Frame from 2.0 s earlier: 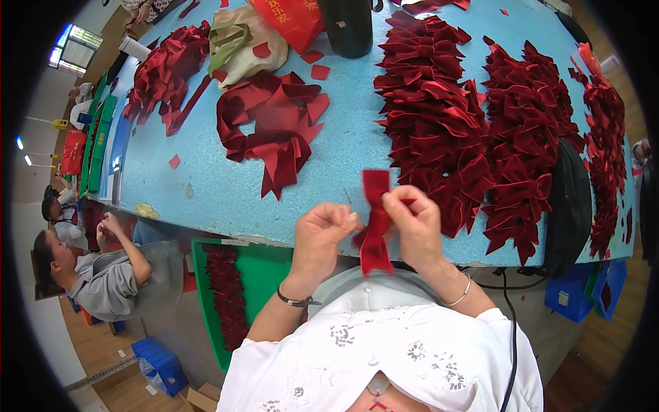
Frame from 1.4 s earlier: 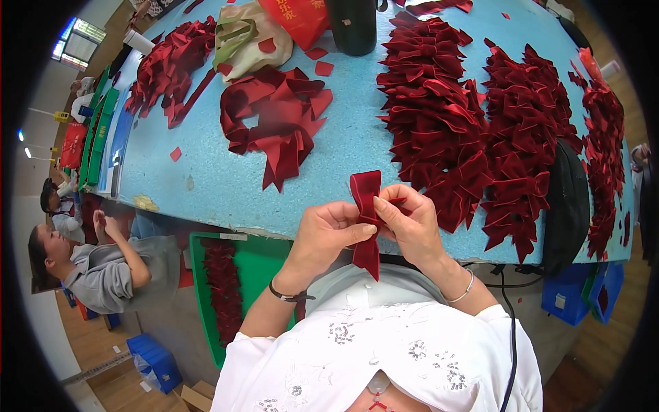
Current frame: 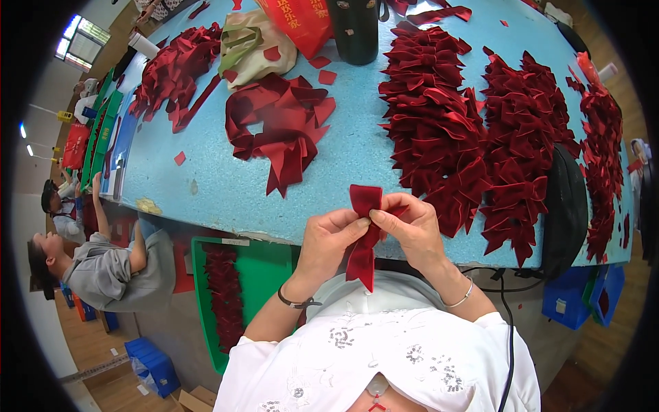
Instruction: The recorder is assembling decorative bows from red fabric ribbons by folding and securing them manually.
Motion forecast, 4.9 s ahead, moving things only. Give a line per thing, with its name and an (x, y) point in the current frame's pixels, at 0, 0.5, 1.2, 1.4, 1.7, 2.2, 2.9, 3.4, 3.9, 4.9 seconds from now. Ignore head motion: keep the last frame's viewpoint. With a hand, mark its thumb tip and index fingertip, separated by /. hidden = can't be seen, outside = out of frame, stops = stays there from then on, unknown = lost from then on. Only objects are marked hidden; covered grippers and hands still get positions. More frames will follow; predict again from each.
red velvet ribbon bow: (367, 222) (366, 226) (362, 222) (362, 219) (365, 217) (362, 217) (362, 215) (359, 216) (352, 213) (373, 204)
left hand: (367, 222)/(370, 213) (363, 223)/(364, 219) (367, 226)/(368, 212) (365, 219)/(367, 208) (370, 217)/(377, 210) (363, 217)/(369, 210) (361, 214)/(364, 212) (358, 216)/(364, 211) (351, 202)/(356, 202) (298, 200)/(285, 179)
right hand: (376, 212)/(377, 212) (380, 212)/(377, 216) (374, 214)/(375, 216) (377, 209)/(374, 208) (385, 203)/(381, 202) (375, 205)/(375, 203) (383, 195)/(379, 195) (392, 192)/(389, 189) (398, 189)/(389, 189) (394, 213)/(387, 208)

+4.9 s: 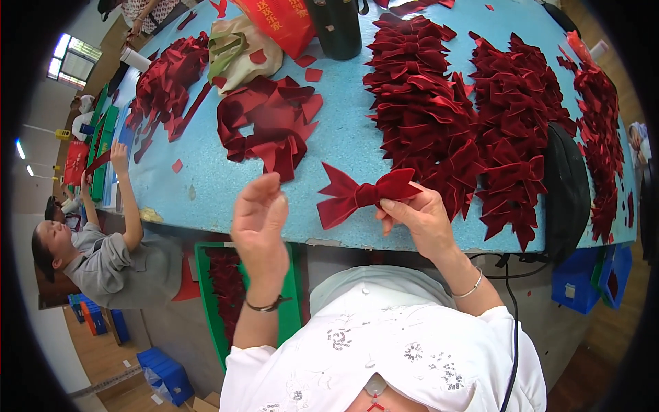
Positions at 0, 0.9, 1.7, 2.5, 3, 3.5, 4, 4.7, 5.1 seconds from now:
red velvet ribbon bow: (366, 195) (373, 225) (372, 227) (362, 227) (361, 218) (361, 219) (363, 222) (355, 219) (354, 219)
left hand: (288, 195)/(275, 176) (356, 226)/(363, 219) (362, 237)/(366, 227) (368, 244)/(367, 228) (363, 228)/(364, 218) (361, 217)/(361, 206) (361, 221)/(364, 211) (351, 213)/(359, 208) (351, 211)/(357, 207)
right hand: (387, 202)/(380, 198) (385, 205)/(377, 211) (377, 208)/(371, 214) (367, 212)/(360, 209) (381, 212)/(373, 202) (382, 212)/(372, 199) (381, 206)/(380, 195) (374, 206)/(370, 199) (363, 207)/(371, 195)

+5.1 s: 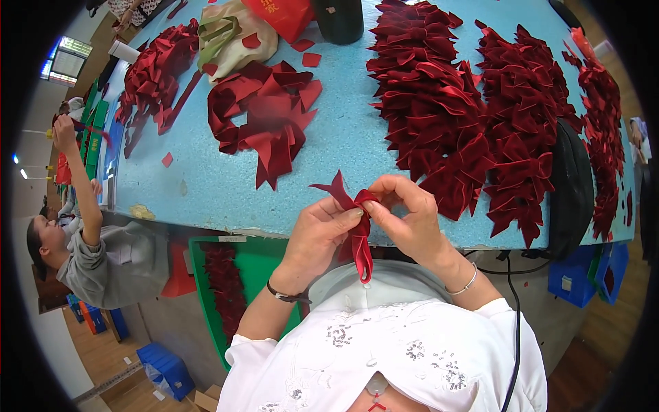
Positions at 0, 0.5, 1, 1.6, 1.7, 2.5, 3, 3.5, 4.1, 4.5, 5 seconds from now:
red velvet ribbon bow: (356, 216) (348, 211) (355, 213) (356, 212) (355, 212) (366, 224) (358, 221) (364, 217) (364, 212) (365, 205) (366, 203)
thin sewing needle: hidden (376, 194) hidden hidden hidden hidden (346, 185) (345, 181) hidden hidden hidden
left hand: (353, 208)/(360, 203) (346, 203)/(348, 200) (346, 204)/(357, 192) (354, 211)/(362, 194) (356, 211)/(363, 195) (367, 223)/(372, 204) (356, 210)/(366, 200) (362, 207)/(369, 203) (371, 213)/(370, 203) (372, 202)/(368, 198) (370, 200)/(365, 196)
right hand: (366, 204)/(375, 191) (385, 191)/(387, 182) (375, 205)/(373, 195) (382, 204)/(377, 192) (380, 205)/(376, 194) (383, 214)/(381, 199) (384, 214)/(380, 200) (393, 209)/(391, 196) (387, 197)/(387, 185) (387, 190)/(385, 179) (388, 187)/(380, 182)

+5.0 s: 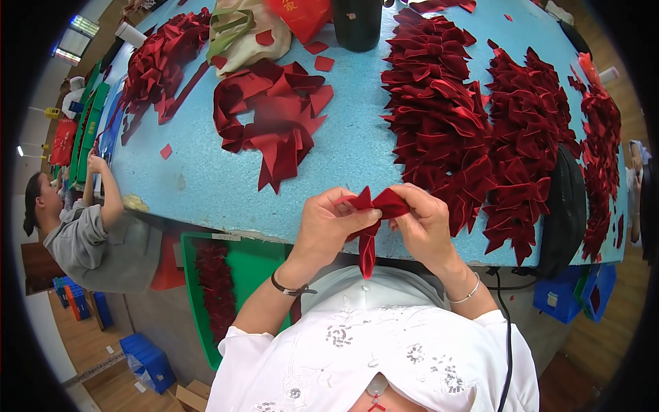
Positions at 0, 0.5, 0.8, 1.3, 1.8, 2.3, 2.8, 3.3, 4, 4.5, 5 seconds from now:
red velvet ribbon bow: (371, 214) (375, 206) (385, 201) (381, 197) (374, 201) (374, 199) (379, 199) (371, 194) (367, 195) (366, 190) (370, 197)
left hand: (376, 212)/(370, 207) (380, 202)/(382, 200) (396, 198)/(396, 192) (389, 198)/(392, 196) (381, 201)/(383, 202) (381, 197)/(382, 198) (383, 197)/(383, 200) (378, 192)/(377, 192) (371, 192)/(371, 194) (371, 186)/(373, 186) (376, 193)/(376, 195)
right hand: (393, 200)/(386, 194) (395, 187)/(390, 192) (403, 180)/(396, 182) (400, 178)/(397, 178) (394, 186)/(394, 186) (403, 193)/(398, 181) (402, 181)/(396, 181) (401, 181)/(396, 179) (398, 183)/(395, 183) (403, 182)/(400, 180) (392, 183)/(389, 181)

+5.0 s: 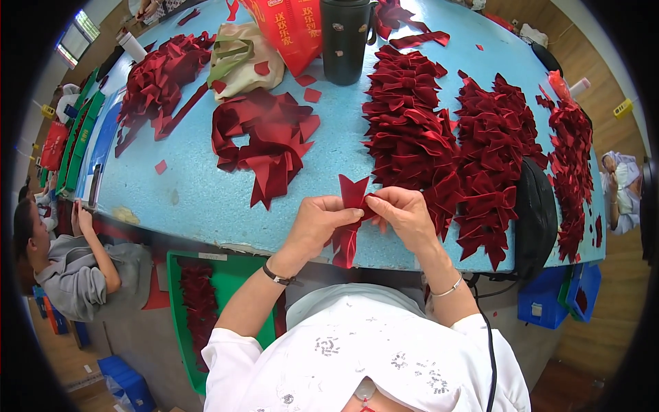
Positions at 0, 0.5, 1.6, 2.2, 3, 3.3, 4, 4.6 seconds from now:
left hand: (357, 209)/(357, 211) (358, 209)/(355, 214) (358, 214)/(351, 219) (365, 220)/(364, 216) (353, 208)/(353, 201) (351, 208)/(353, 205) (347, 199)/(359, 211) (357, 211)/(354, 207)
right hand: (371, 200)/(368, 199) (375, 194)/(372, 194) (391, 175)/(381, 172) (371, 199)/(366, 203) (373, 197)/(368, 189) (382, 200)/(373, 188) (381, 196)/(371, 194) (387, 202)/(380, 195)

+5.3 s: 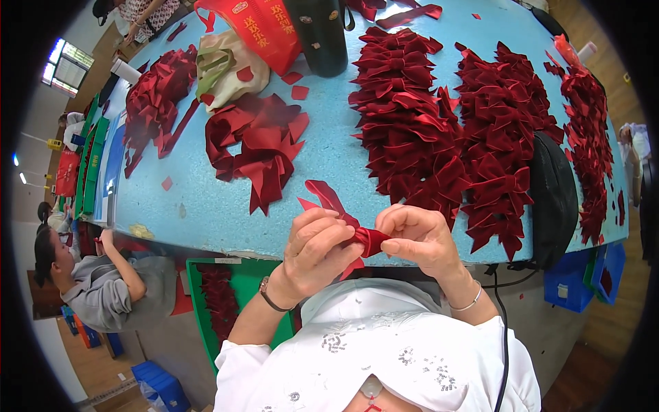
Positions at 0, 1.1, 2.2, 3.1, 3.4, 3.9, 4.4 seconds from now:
red velvet ribbon bow: (356, 235) (358, 250) (359, 245) (355, 257) (351, 248) stops
left hand: (350, 245)/(361, 246) (346, 260)/(356, 241) (347, 258)/(347, 246) (348, 266)/(347, 255) (347, 257)/(349, 243) stops
right hand: (387, 246)/(383, 234) (378, 254)/(369, 248) (372, 257)/(368, 245) (378, 269)/(372, 268) (381, 247)/(384, 240) (381, 247)/(382, 246) (377, 255)/(382, 251)

